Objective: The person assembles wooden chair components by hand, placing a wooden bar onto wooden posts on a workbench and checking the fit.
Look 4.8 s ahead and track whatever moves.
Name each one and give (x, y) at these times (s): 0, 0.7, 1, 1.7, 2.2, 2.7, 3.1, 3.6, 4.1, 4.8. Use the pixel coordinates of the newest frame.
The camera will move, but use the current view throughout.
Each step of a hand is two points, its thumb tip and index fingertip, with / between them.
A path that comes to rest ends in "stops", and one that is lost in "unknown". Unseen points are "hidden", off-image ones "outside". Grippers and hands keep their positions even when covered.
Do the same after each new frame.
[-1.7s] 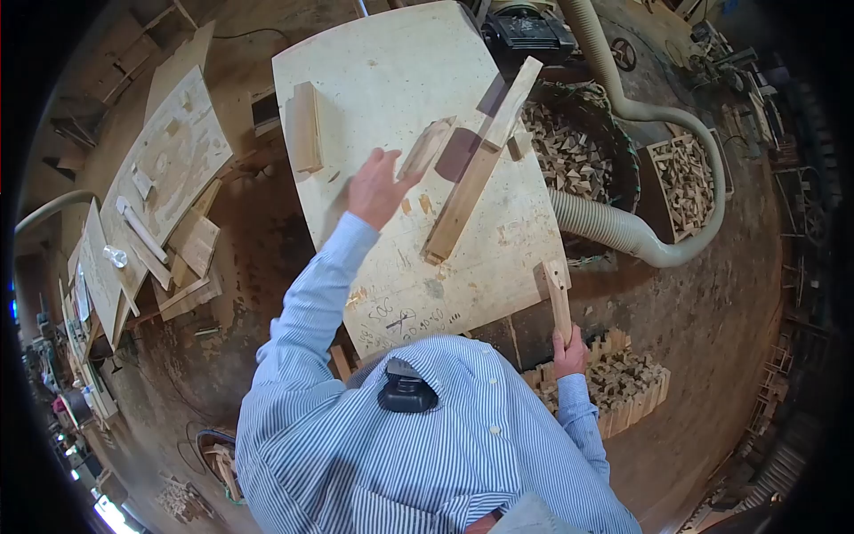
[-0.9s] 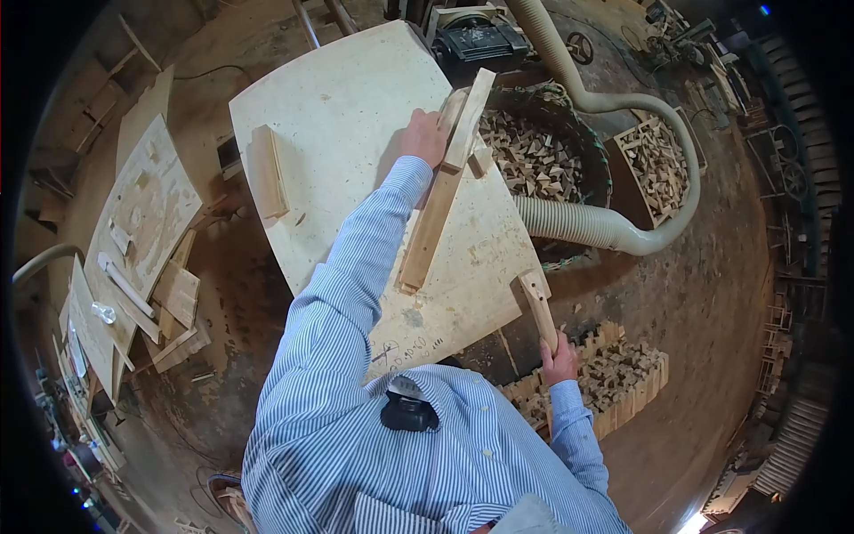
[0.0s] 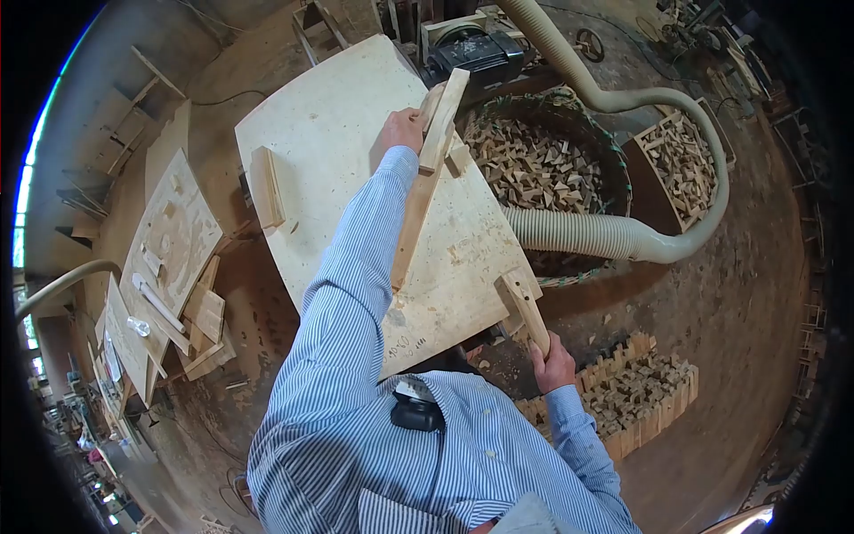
sliding plywood saw table with fence and handle: (378, 208) (356, 172) (351, 166) (366, 189) (382, 214) (385, 216) (377, 201) (361, 171) (353, 160) (371, 191)
short wooden block: (430, 109) (408, 80) (399, 77) (414, 96) (427, 124) (438, 118) (431, 104) (413, 78) (402, 73) (417, 92)
left hand: (427, 117)/(419, 114) (407, 85)/(401, 84) (403, 77)/(397, 77) (416, 101)/(410, 95) (417, 132)/(409, 129) (431, 128)/(428, 128) (424, 113)/(421, 115) (408, 85)/(407, 87) (401, 73)/(399, 76) (414, 95)/(405, 90)
right hand: (534, 345)/(546, 331) (515, 298)/(529, 285) (508, 285)/(523, 274) (525, 322)/(536, 314) (536, 355)/(549, 345) (537, 364)/(550, 352) (532, 349)/(546, 335) (517, 308)/(531, 296) (507, 284)/(521, 276) (527, 329)/(539, 320)

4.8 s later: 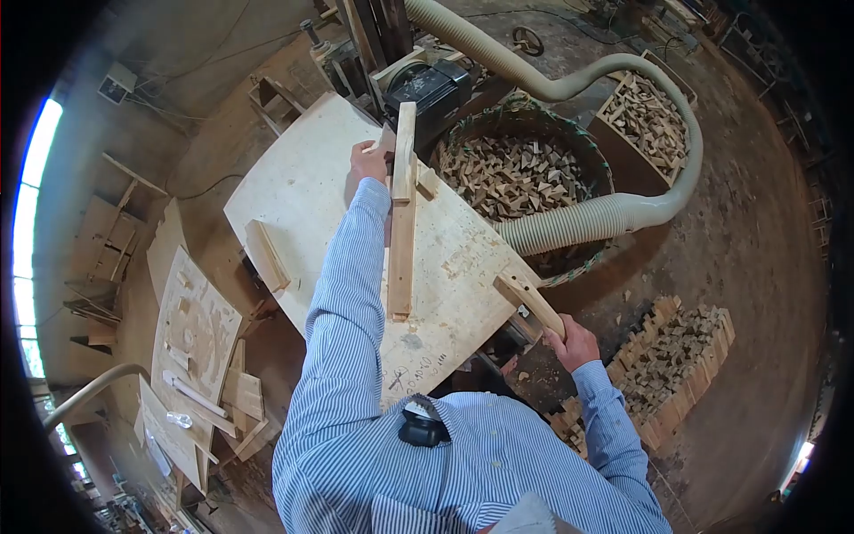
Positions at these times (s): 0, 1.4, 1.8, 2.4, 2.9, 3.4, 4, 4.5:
sliding plywood saw table with fence and handle: (370, 246) (400, 280) (400, 280) (400, 280) (382, 255) (348, 219) (326, 193) (327, 202)
short wooden block: (384, 142) (467, 184) (458, 201) (454, 193) (427, 168) (390, 138) (368, 123) (369, 127)
left hand: (382, 145)/(373, 143) (468, 239)/(446, 208) (472, 236)/(449, 204) (467, 235)/(451, 205) (444, 202)/(422, 179) (405, 163)/(387, 144) (380, 138)/(363, 121) (385, 145)/(369, 128)
right hand: (549, 330)/(557, 318) (472, 179)/(472, 169) (460, 192)/(459, 184) (459, 193)/(461, 178) (551, 327)/(563, 297) (522, 302)/(535, 293) (490, 260)/(508, 260) (496, 267)/(515, 268)

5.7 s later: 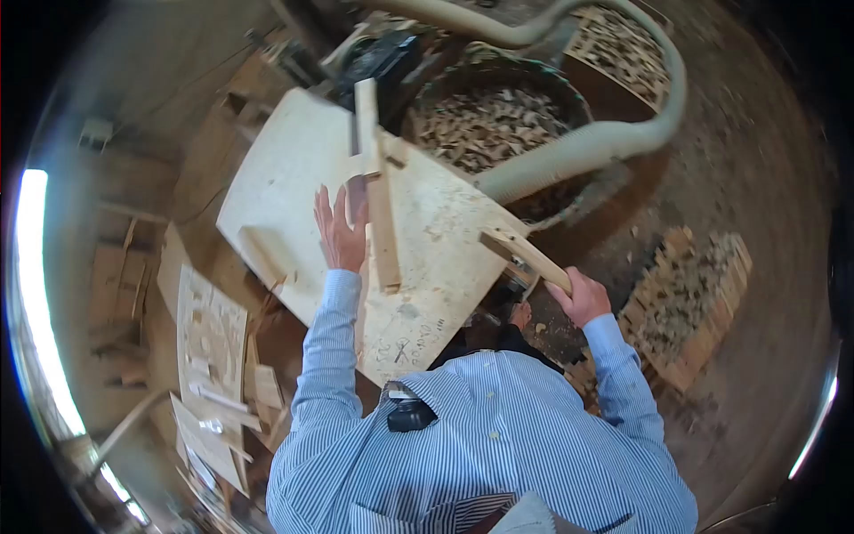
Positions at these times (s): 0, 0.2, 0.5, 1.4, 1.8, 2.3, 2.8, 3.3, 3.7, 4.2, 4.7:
short wooden bar: (263, 256) (263, 256) (256, 256) (354, 143) (357, 142) (353, 141) stops
left hand: (365, 203)/(343, 185) (299, 260)/(274, 255) (272, 266)/(252, 269) (356, 164)/(345, 157) (352, 151)/(344, 150) (357, 153)/(348, 150) (352, 151)/(343, 148) (350, 149)/(342, 146) (349, 147)/(340, 144) (354, 151)/(345, 147) (349, 156)/(337, 146)

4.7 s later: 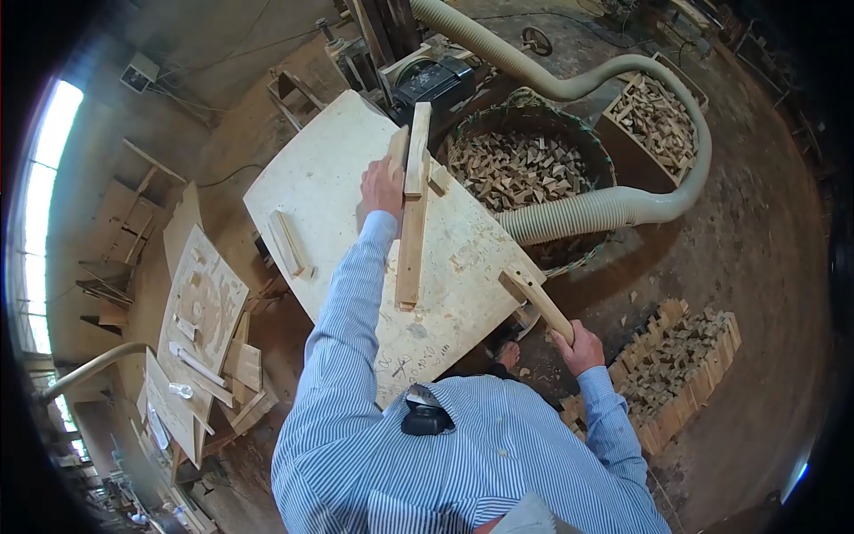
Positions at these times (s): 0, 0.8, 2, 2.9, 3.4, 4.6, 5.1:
left hand: (393, 168)/(383, 156) (404, 170)/(397, 168) (397, 155)/(385, 148) (388, 163)/(379, 152) (401, 169)/(397, 169) (399, 145)/(393, 148) (397, 144)/(390, 146)

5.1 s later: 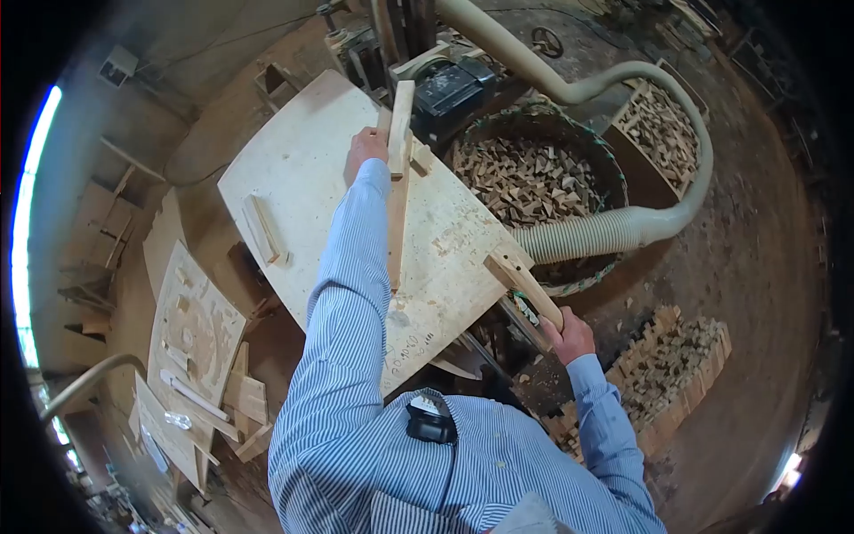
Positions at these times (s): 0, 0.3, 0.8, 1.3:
short wooden bar: (383, 129) (385, 132) (374, 132) (394, 145)
left hand: (384, 131)/(377, 134) (387, 136)/(381, 136) (372, 139)/(365, 132) (391, 153)/(386, 156)

